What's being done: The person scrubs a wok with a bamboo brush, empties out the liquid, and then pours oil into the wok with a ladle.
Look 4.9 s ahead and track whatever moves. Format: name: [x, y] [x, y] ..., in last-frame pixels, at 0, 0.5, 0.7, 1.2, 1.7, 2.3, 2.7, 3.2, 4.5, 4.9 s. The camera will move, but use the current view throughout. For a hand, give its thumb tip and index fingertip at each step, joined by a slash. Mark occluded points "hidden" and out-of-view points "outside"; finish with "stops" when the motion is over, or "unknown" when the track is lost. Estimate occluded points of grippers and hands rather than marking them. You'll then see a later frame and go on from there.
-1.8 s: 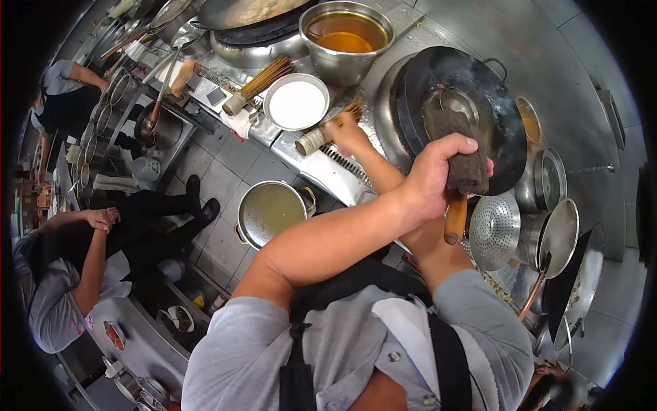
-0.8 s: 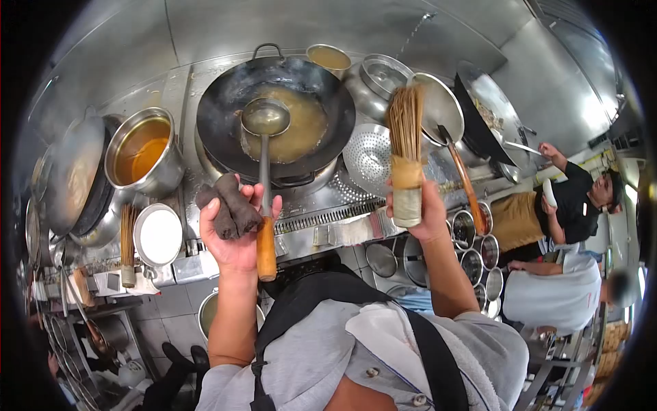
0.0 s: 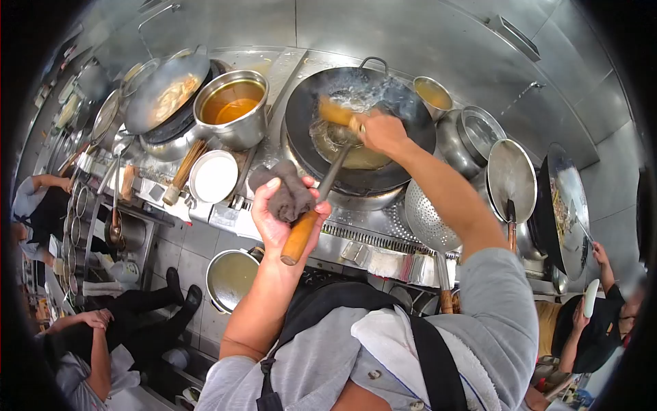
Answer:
bamboo wok brush: [347, 117] [363, 129] [367, 134] [373, 121] [355, 126] [352, 143] [378, 119] [382, 143] [527, 216] [511, 207]
steel ladle with wooden handle: [327, 185] [325, 185] [324, 180] [325, 175] [325, 193] [331, 194] [301, 188] [319, 192] [442, 264] [432, 262]
dark folded cloth: [282, 190] [290, 194] [299, 200] [306, 208] [280, 198] [302, 204] [309, 246] [340, 220] [459, 290] [418, 243]
left hand: [271, 178]/[293, 168] [286, 185]/[307, 184] [304, 201]/[316, 186] [314, 214]/[320, 183] [271, 188]/[293, 183] [302, 198]/[321, 192] [296, 261]/[316, 222] [337, 241]/[351, 197] [468, 293]/[466, 279] [415, 255]/[433, 223]
right hand: [363, 132]/[362, 123] [377, 138]/[379, 134] [386, 137]/[387, 135] [386, 125]/[390, 125] [370, 131]/[371, 127] [373, 156]/[371, 143] [400, 130]/[397, 120] [409, 159]/[401, 138] [527, 239]/[514, 225] [500, 234]/[506, 226]

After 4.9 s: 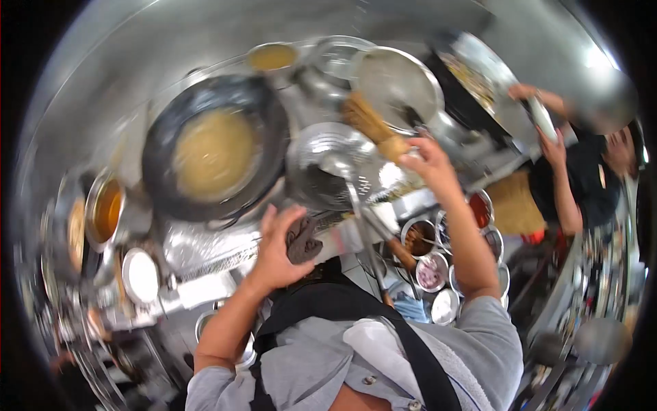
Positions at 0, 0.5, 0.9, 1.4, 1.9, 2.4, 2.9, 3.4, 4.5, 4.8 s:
bamboo wok brush: [382, 134] [162, 161] [206, 151] [173, 146] [208, 177] [195, 170] [235, 119] [210, 95] [204, 121] [183, 135]
dark folded cloth: [302, 239] [247, 233] [247, 235] [247, 231] [248, 230] [247, 230] stops
left hand: [311, 249]/[302, 211] [254, 247]/[234, 214] [248, 245]/[231, 210] [257, 246]/[234, 207] [254, 245]/[230, 207] [255, 244]/[230, 208] [253, 246]/[226, 209] [251, 246]/[224, 209] [254, 247]/[230, 208] [255, 244]/[232, 206]
right hand: [402, 160]/[406, 145] [171, 161]/[178, 153] [214, 147]/[214, 136] [179, 141]/[187, 131] [212, 170]/[211, 159] [199, 160]/[202, 151] [234, 119]/[243, 106] [218, 98]/[225, 91] [213, 120]/[220, 114] [189, 132]/[197, 130]

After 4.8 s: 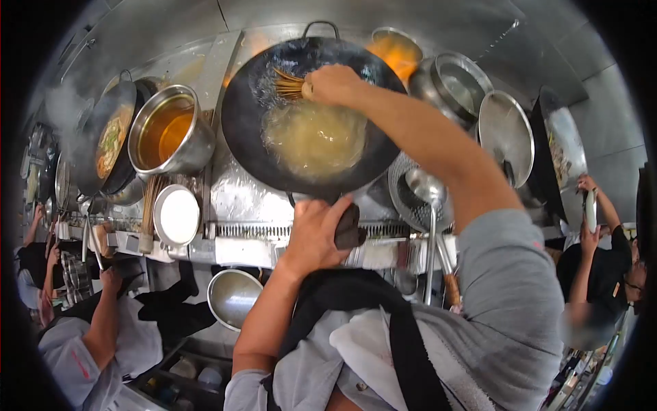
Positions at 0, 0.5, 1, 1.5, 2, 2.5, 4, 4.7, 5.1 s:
black wok: [315, 117] [320, 116] [334, 114] [320, 120] [306, 119] [305, 121] [290, 123] [295, 119] [306, 118]
bamboo wok brush: [299, 87] [301, 111] [272, 83] [254, 128] [276, 137] [290, 59] [367, 131] [312, 102] [297, 105]
left hand: [352, 243]/[352, 199] [351, 243]/[351, 195] [354, 242]/[360, 196] [351, 242]/[355, 200] [349, 246]/[349, 204] [349, 248]/[348, 204] [343, 241]/[338, 201] [344, 240]/[340, 197] [348, 242]/[345, 198]
right hand: [309, 88]/[316, 89] [312, 103]/[318, 100] [286, 96]/[288, 95] [274, 138]/[278, 133] [289, 148]/[291, 134] [293, 65]/[305, 63] [380, 135]/[390, 127] [322, 95]/[329, 92] [299, 103]/[304, 95]

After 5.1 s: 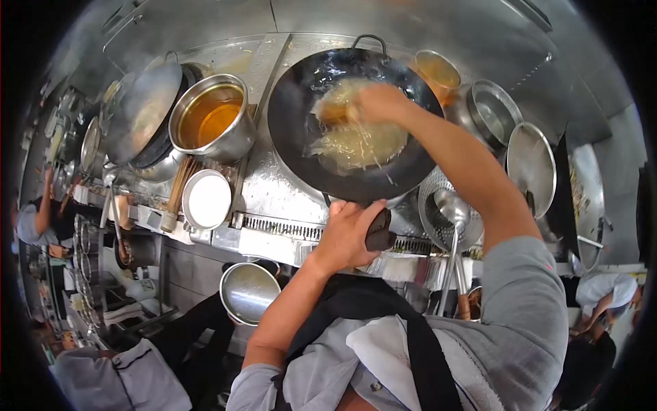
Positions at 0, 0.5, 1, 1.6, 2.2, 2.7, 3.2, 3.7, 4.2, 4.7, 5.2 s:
black wok: [355, 124] [381, 132] [366, 128] [357, 127] [357, 127] [356, 136] [371, 136] [401, 143] [392, 155] [363, 158] [364, 151]
bamboo wok brush: [344, 112] [367, 172] [322, 82] [349, 111] [336, 101] [511, 120] [404, 266] [420, 264] [416, 265] [434, 270] [406, 258]
dark folded cloth: [379, 231] [355, 224] [377, 229] [371, 231] [368, 230] [367, 235] [304, 252] [345, 218] [338, 234] [300, 245] [301, 245]
left hand: [377, 247]/[382, 204] [354, 245]/[364, 199] [373, 244]/[380, 199] [369, 248]/[377, 201] [369, 245]/[374, 202] [366, 246]/[368, 214] [298, 241]/[311, 241] [350, 194]/[358, 201] [339, 216]/[339, 216] [308, 236]/[308, 234] [308, 238]/[307, 235]
right hand: [346, 111]/[351, 104] [392, 178]/[381, 164] [330, 98]/[335, 99] [357, 119]/[363, 113] [345, 109]/[349, 107] [512, 144]/[520, 138] [399, 292]/[412, 275] [408, 303]/[427, 276] [409, 300]/[426, 277] [424, 312]/[447, 285] [408, 295]/[417, 261]

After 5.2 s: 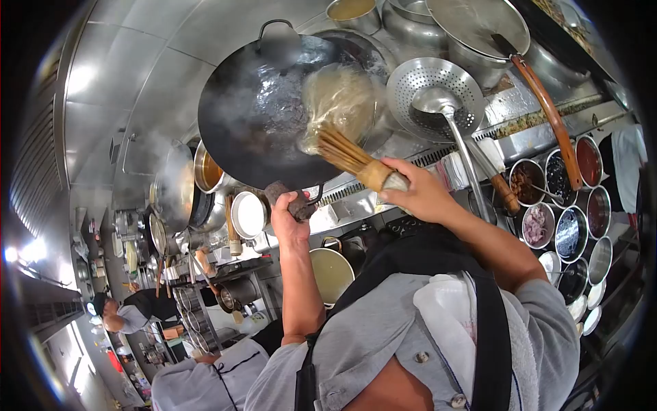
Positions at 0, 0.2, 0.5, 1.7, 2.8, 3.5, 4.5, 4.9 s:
black wok: [282, 113] [282, 113] [278, 117] [309, 109] [282, 90] [282, 94] [289, 97] [291, 98]
bamboo wok brush: [362, 163] [349, 161] [352, 163] [375, 125] [313, 6] [277, 13] [302, 4] [300, 36]
dark folded cloth: [291, 201] [292, 204] [286, 213] [304, 202] [302, 197] [331, 158] stops
left hand: [291, 193]/[293, 192] [292, 195]/[291, 193] [285, 206]/[285, 202] [295, 189]/[301, 184] [315, 200]/[294, 174] [338, 173]/[317, 135] stops
right hand: [385, 196]/[385, 162] [374, 196]/[373, 159] [375, 195]/[372, 160] [389, 180]/[397, 133] [322, 19]/[327, 10] [286, 20]/[292, 16] [311, 25]/[318, 21] [316, 40]/[324, 33]

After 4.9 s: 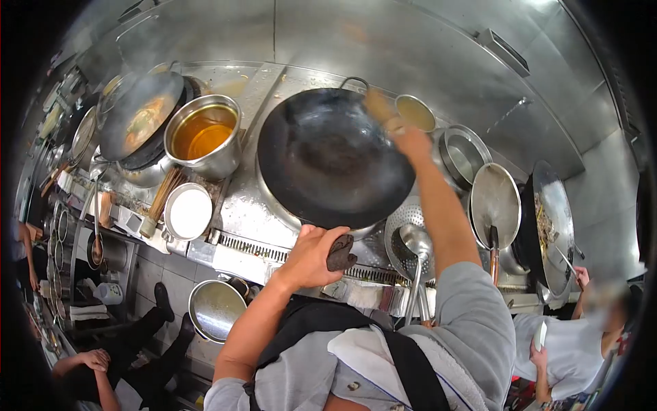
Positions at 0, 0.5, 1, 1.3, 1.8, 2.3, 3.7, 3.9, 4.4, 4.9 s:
bamboo wok brush: [385, 113] [409, 125] [415, 119] [307, 185] [434, 102] [249, 233] [238, 229] stops
dark folded cloth: [341, 253] [339, 251] [338, 249] [336, 249] [343, 249] [228, 311] [301, 279] stops
light blue towel: hidden hidden hidden hidden hidden hidden [393, 373] [383, 374] [386, 380] [385, 386]
left hand: [339, 267]/[346, 229] [335, 270]/[346, 230] [337, 267]/[343, 228] [337, 268]/[344, 227] [337, 272]/[343, 235] [223, 316]/[232, 303] [305, 286]/[294, 262] [303, 303]/[282, 286] [263, 380]/[255, 373] [261, 390]/[256, 379]
right hand: [392, 131]/[399, 129] [419, 143]/[422, 144] [415, 134]/[427, 135] [324, 205]/[325, 184] [448, 125]/[448, 111] [240, 251]/[244, 231] [378, 366]/[377, 361] [380, 368]/[375, 366] [379, 377]/[375, 374] [380, 382]/[379, 378]

